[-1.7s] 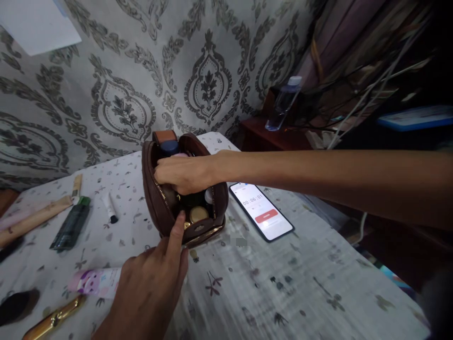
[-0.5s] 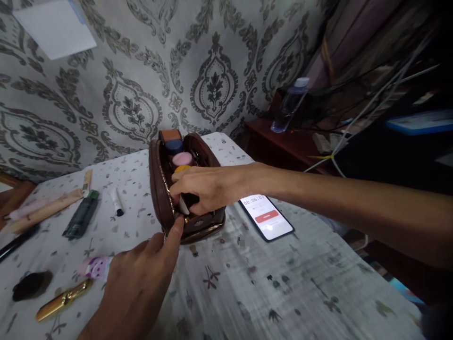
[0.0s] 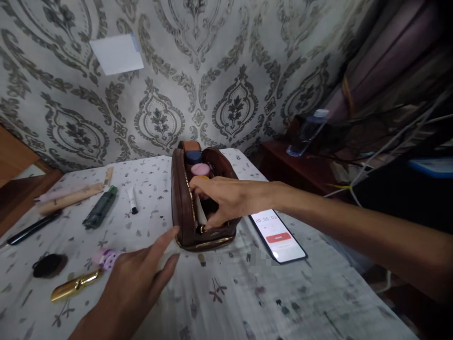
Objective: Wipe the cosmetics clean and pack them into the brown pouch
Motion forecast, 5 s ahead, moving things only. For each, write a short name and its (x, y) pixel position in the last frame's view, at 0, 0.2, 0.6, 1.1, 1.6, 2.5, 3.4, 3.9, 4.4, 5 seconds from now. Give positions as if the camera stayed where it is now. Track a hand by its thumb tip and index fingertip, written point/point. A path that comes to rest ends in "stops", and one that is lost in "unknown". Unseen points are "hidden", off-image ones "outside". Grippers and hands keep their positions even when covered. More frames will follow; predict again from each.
dark green bottle with green cap: (101, 208) (101, 208) (101, 208) (104, 203) (94, 208) outside outside outside outside outside
white wipe: hidden hidden hidden hidden (73, 214) (110, 295) (140, 287) outside outside outside
left hand: (172, 254)/(178, 228) (147, 253)/(151, 233) (79, 202)/(83, 204) (106, 209)/(95, 212) (100, 210)/(93, 212) (116, 292)/(118, 264) (146, 300)/(160, 262) outside/(130, 308) outside/(82, 318) outside/(121, 326)
right hand: (206, 229)/(191, 202) (198, 221)/(187, 190) unknown

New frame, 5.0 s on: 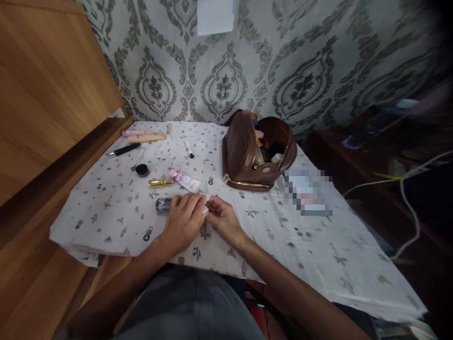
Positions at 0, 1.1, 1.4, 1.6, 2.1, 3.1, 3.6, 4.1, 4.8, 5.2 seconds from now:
dark green bottle with green cap: (166, 205) (187, 208) (191, 210) (193, 210) (181, 208) (178, 207) (189, 207) (176, 207) (178, 211) (190, 211)
white wipe: (204, 206) (179, 195) (189, 199) (195, 201) (165, 201) (154, 206) (153, 204) (152, 203) hidden hidden
left hand: (201, 210)/(206, 198) (189, 188)/(184, 191) (196, 187)/(192, 194) (194, 197)/(193, 202) (164, 197)/(171, 195) (154, 206)/(156, 207) (188, 211)/(189, 215) (154, 200)/(155, 203) (160, 200)/(161, 205) (186, 204)/(186, 211)
right hand: (198, 213)/(203, 205) (197, 212)/(198, 205) (197, 212)/(198, 206) (198, 212)/(198, 206) (197, 212)/(198, 206) (197, 212)/(198, 205) (196, 214)/(200, 204) (195, 218)/(198, 208) (195, 221)/(195, 210) (195, 218)/(195, 213)

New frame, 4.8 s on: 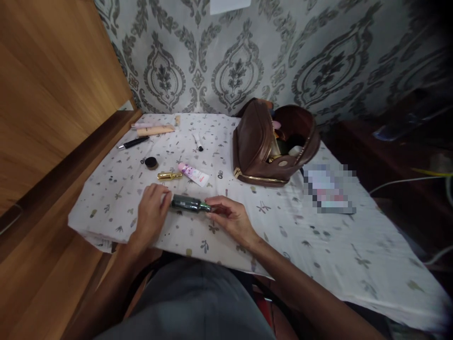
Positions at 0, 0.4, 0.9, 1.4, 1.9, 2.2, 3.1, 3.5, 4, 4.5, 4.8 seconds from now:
dark green bottle with green cap: (188, 204) (200, 205) (184, 206) (199, 211) (188, 218) (185, 224) (232, 204) (434, 110) (331, 99) (285, 107) (276, 119)
white wipe: hidden hidden hidden hidden hidden (185, 208) (201, 191) (263, 146) (276, 171) (272, 172) (268, 173)
brown zippered pouch: (274, 144) (274, 144) (274, 144) (274, 144) (274, 144) (274, 144) (274, 144) (274, 144) (292, 142) (288, 142) (284, 143)
left hand: (170, 193)/(171, 198) (197, 198)/(196, 204) (164, 192)/(165, 197) (198, 198)/(195, 206) (191, 196)/(185, 209) (197, 215)/(196, 217) (209, 185)/(216, 178) (281, 133)/(277, 145) (253, 166)/(291, 150) (249, 170)/(286, 151) (248, 169)/(279, 154)
right hand: (206, 215)/(205, 204) (206, 212)/(205, 207) (204, 213)/(205, 200) (204, 215)/(204, 207) (199, 221)/(200, 209) (199, 221)/(198, 211) (264, 200)/(261, 212) outside (344, 79)/(344, 82) (278, 114)/(281, 112) (275, 126)/(273, 125)

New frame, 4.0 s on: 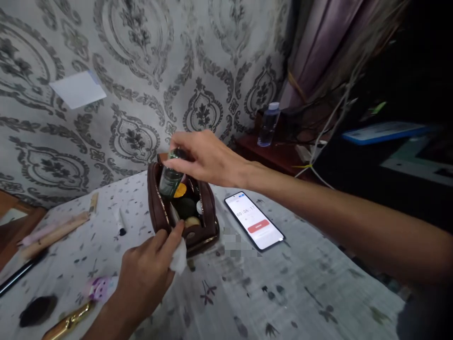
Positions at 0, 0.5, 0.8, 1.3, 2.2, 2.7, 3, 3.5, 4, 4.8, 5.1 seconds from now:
dark green bottle with green cap: (171, 177) (159, 178) (162, 187) (165, 189) (165, 198) (166, 194) hidden hidden hidden (171, 194) (168, 195)
white wipe: (178, 257) (178, 257) (178, 257) (178, 252) (172, 250) (153, 282) (148, 291) (142, 301) (144, 302) (61, 258) hidden
left hand: (154, 261)/(183, 222) (155, 265)/(181, 222) (154, 264)/(180, 224) (157, 259)/(178, 223) (157, 260)/(176, 225) (134, 295)/(160, 255) (129, 304)/(155, 266) (125, 312)/(149, 276) (130, 315)/(150, 284) (61, 266)/(69, 254) (23, 244)/(26, 239)
right hand: (167, 161)/(174, 159) (155, 187)/(158, 184) (164, 195)/(163, 193) (166, 199)/(164, 195) (170, 207)/(160, 195) (165, 203)/(159, 203) (163, 198)/(158, 202) (168, 201)/(167, 193) (169, 198)/(167, 197) (171, 203)/(162, 185) (148, 269)/(138, 259)

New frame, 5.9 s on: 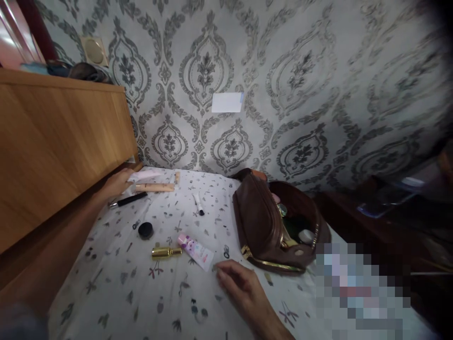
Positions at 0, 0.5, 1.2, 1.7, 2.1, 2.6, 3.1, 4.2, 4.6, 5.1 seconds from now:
white wipe: hidden (151, 290) (136, 293) (168, 284) (210, 313) (158, 267) (209, 308) (144, 292) (156, 282) (198, 317)
long pale pink tube: (144, 176) (183, 303) (183, 300) (191, 309) (179, 297) (188, 308) (179, 298) (177, 296) (178, 298) (164, 292)
left hand: (136, 183)/(137, 178) (158, 292)/(171, 269) (133, 302)/(142, 284) (174, 290)/(178, 282) (209, 333)/(212, 326) (166, 276)/(168, 267) (212, 325)/(218, 312) (148, 292)/(152, 278) (158, 283)/(163, 272) (198, 324)/(201, 321)
right hand: (219, 270)/(213, 271) (202, 322)/(197, 297) (200, 336)/(195, 301) outside/(195, 297) (204, 334)/(208, 274) (203, 334)/(202, 276) (208, 325)/(208, 267) (192, 315)/(183, 294) (196, 318)/(188, 310) (199, 322)/(193, 323)

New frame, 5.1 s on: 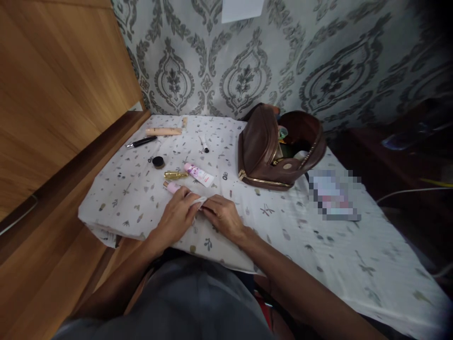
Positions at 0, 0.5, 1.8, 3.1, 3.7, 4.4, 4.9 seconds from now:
white wipe: (199, 200) (168, 179) (169, 176) (171, 178) (174, 169) (181, 173) (175, 172)
long pale pink tube: (176, 190) (188, 192) (185, 190) (184, 203) (189, 193) (196, 187) (190, 193)
left hand: (198, 202)/(202, 203) (167, 182)/(172, 175) (169, 180)/(173, 170) (170, 171)/(165, 185) (168, 150)/(173, 164) (184, 175)/(183, 174) (174, 158)/(173, 167)
right hand: (201, 207)/(198, 208) (201, 202)/(196, 199) (187, 206)/(189, 193) (187, 204)/(183, 202) (190, 203)/(186, 187) (192, 197)/(189, 183) (189, 202)/(185, 188)

